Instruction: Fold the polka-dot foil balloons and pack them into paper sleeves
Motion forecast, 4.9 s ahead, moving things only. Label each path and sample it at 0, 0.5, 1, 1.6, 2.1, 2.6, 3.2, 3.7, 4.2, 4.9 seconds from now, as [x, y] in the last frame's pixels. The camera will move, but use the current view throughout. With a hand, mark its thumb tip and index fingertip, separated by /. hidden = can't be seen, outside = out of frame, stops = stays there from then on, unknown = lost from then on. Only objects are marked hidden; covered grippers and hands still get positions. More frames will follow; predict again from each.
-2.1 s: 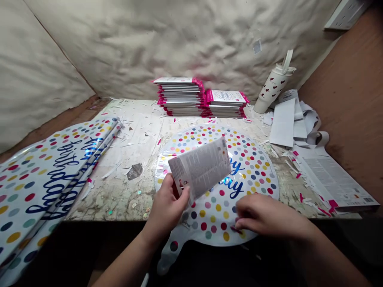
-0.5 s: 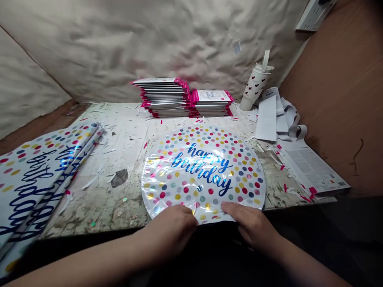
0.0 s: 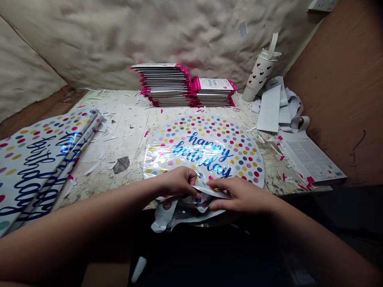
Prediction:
polka-dot birthday foil balloon: [203, 158] [202, 154] [200, 159] [206, 136] [200, 141] [200, 142] [193, 144] [176, 135] [174, 141] [170, 140]
left hand: [202, 197]/[191, 188] [152, 195]/[160, 169] [159, 192]/[175, 189] [159, 149]/[160, 157] [182, 170]/[179, 155] [184, 171]/[183, 156] [213, 177]/[208, 155] [200, 186]/[193, 183] [146, 166]/[152, 166] [149, 167]/[156, 161]
right hand: [214, 207]/[205, 190] [211, 175]/[210, 181] [258, 186]/[249, 169] [249, 142]/[251, 150] [241, 134]/[247, 137] [219, 163]/[228, 148] [219, 132]/[231, 123] [163, 175]/[154, 160] [172, 167]/[170, 152] [172, 166]/[169, 159]

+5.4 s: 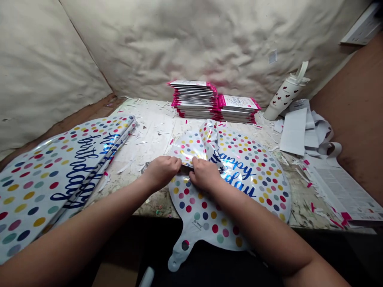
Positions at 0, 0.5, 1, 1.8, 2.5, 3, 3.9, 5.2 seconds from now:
polka-dot birthday foil balloon: [194, 146] [263, 129] [220, 175] [234, 156] [227, 157] [210, 156] [199, 165] [210, 179]
left hand: [174, 166]/[175, 168] [194, 186]/[185, 162] [210, 194]/[209, 194] [192, 181]/[185, 167] [242, 188]/[247, 172] unknown
right hand: [193, 171]/[193, 161] [270, 140]/[262, 136] [228, 202]/[225, 183] [272, 158]/[269, 156] [285, 160]/[283, 159] [214, 174]/[206, 163] [197, 190]/[190, 183] [238, 172]/[242, 182]

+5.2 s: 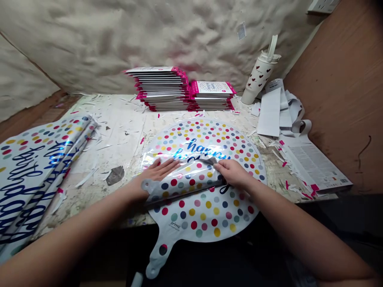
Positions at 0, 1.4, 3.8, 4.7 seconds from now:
polka-dot birthday foil balloon: [186, 177] [196, 197] [184, 194] [227, 151]
pink and white paper sleeve: [314, 163] [314, 163] [236, 176] hidden
left hand: [171, 182]/[179, 164] [183, 205]/[198, 190] [169, 197]/[182, 183] unknown
right hand: [214, 165]/[220, 174] [218, 196]/[223, 169] [215, 225]/[220, 173] [233, 152]/[232, 150]

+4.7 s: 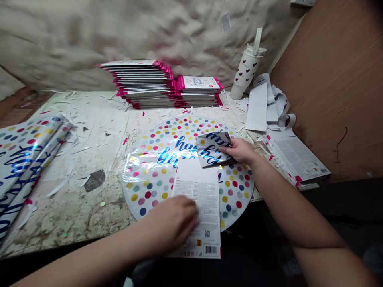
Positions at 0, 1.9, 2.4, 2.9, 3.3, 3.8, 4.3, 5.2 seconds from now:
polka-dot birthday foil balloon: [214, 149] [192, 173] [193, 162] hidden hidden hidden hidden hidden
pink and white paper sleeve: hidden [192, 227] [194, 154] [182, 163] [200, 218] [195, 222] [185, 208] [175, 190]
right hand: [220, 150]/[219, 148] [206, 164]/[201, 150] [211, 166]/[213, 144] [208, 173]/[208, 148] [202, 162]/[198, 165] [192, 180]/[188, 182] [234, 188]/[232, 193] [205, 219]/[194, 214]

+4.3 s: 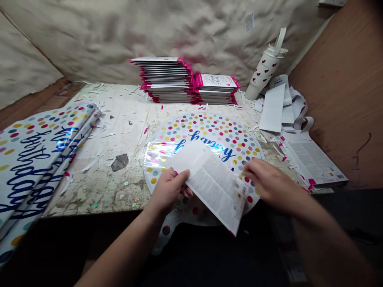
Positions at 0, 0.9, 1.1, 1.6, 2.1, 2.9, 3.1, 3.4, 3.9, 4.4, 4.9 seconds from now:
pink and white paper sleeve: [211, 185] [197, 174] [197, 170] [194, 162] [206, 178] [196, 168] [211, 153] [240, 122] [163, 58] [159, 58] [159, 58]
polka-dot birthday foil balloon: [206, 147] [206, 147] [206, 147] [206, 147] [206, 147] [206, 147] [206, 147] [206, 147] [206, 147] [210, 155] [209, 163]
left hand: [191, 171]/[190, 180] [186, 212]/[196, 200] [190, 208]/[198, 202] [178, 189]/[189, 183] [192, 195]/[193, 198] [184, 181]/[180, 167] [191, 177]/[208, 145] [186, 123]/[196, 108] [161, 56]/[164, 55] [207, 220]/[210, 219] [207, 192]/[196, 190]
right hand: [248, 180]/[246, 184] [218, 206]/[208, 201] [216, 204]/[209, 201] [211, 194]/[202, 183] [220, 215]/[208, 206] [236, 206]/[239, 210] [252, 175]/[251, 151] [253, 128]/[251, 116] [248, 177]/[242, 169] [246, 204]/[227, 193] [227, 211]/[214, 192]

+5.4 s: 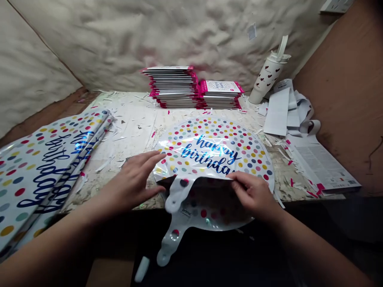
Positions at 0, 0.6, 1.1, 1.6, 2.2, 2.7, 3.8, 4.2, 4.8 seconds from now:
polka-dot birthday foil balloon: [212, 154] [210, 161] [210, 142] [209, 143] [208, 146] [187, 142] [261, 98] [203, 178] [202, 175]
left hand: [162, 187]/[169, 161] [163, 184]/[175, 171] [169, 143]/[164, 141] [184, 174]/[184, 158] [222, 179]/[215, 156] [208, 197]/[208, 190] [178, 165]/[177, 155] [166, 132]/[166, 139] [191, 136]/[191, 135]
right hand: [232, 185]/[224, 185] [267, 179]/[257, 167] [250, 142]/[257, 148] [197, 161]/[200, 144] [235, 158]/[250, 147] [168, 174]/[164, 160] [278, 126]/[277, 120] [223, 193]/[211, 188] [227, 193]/[215, 185]

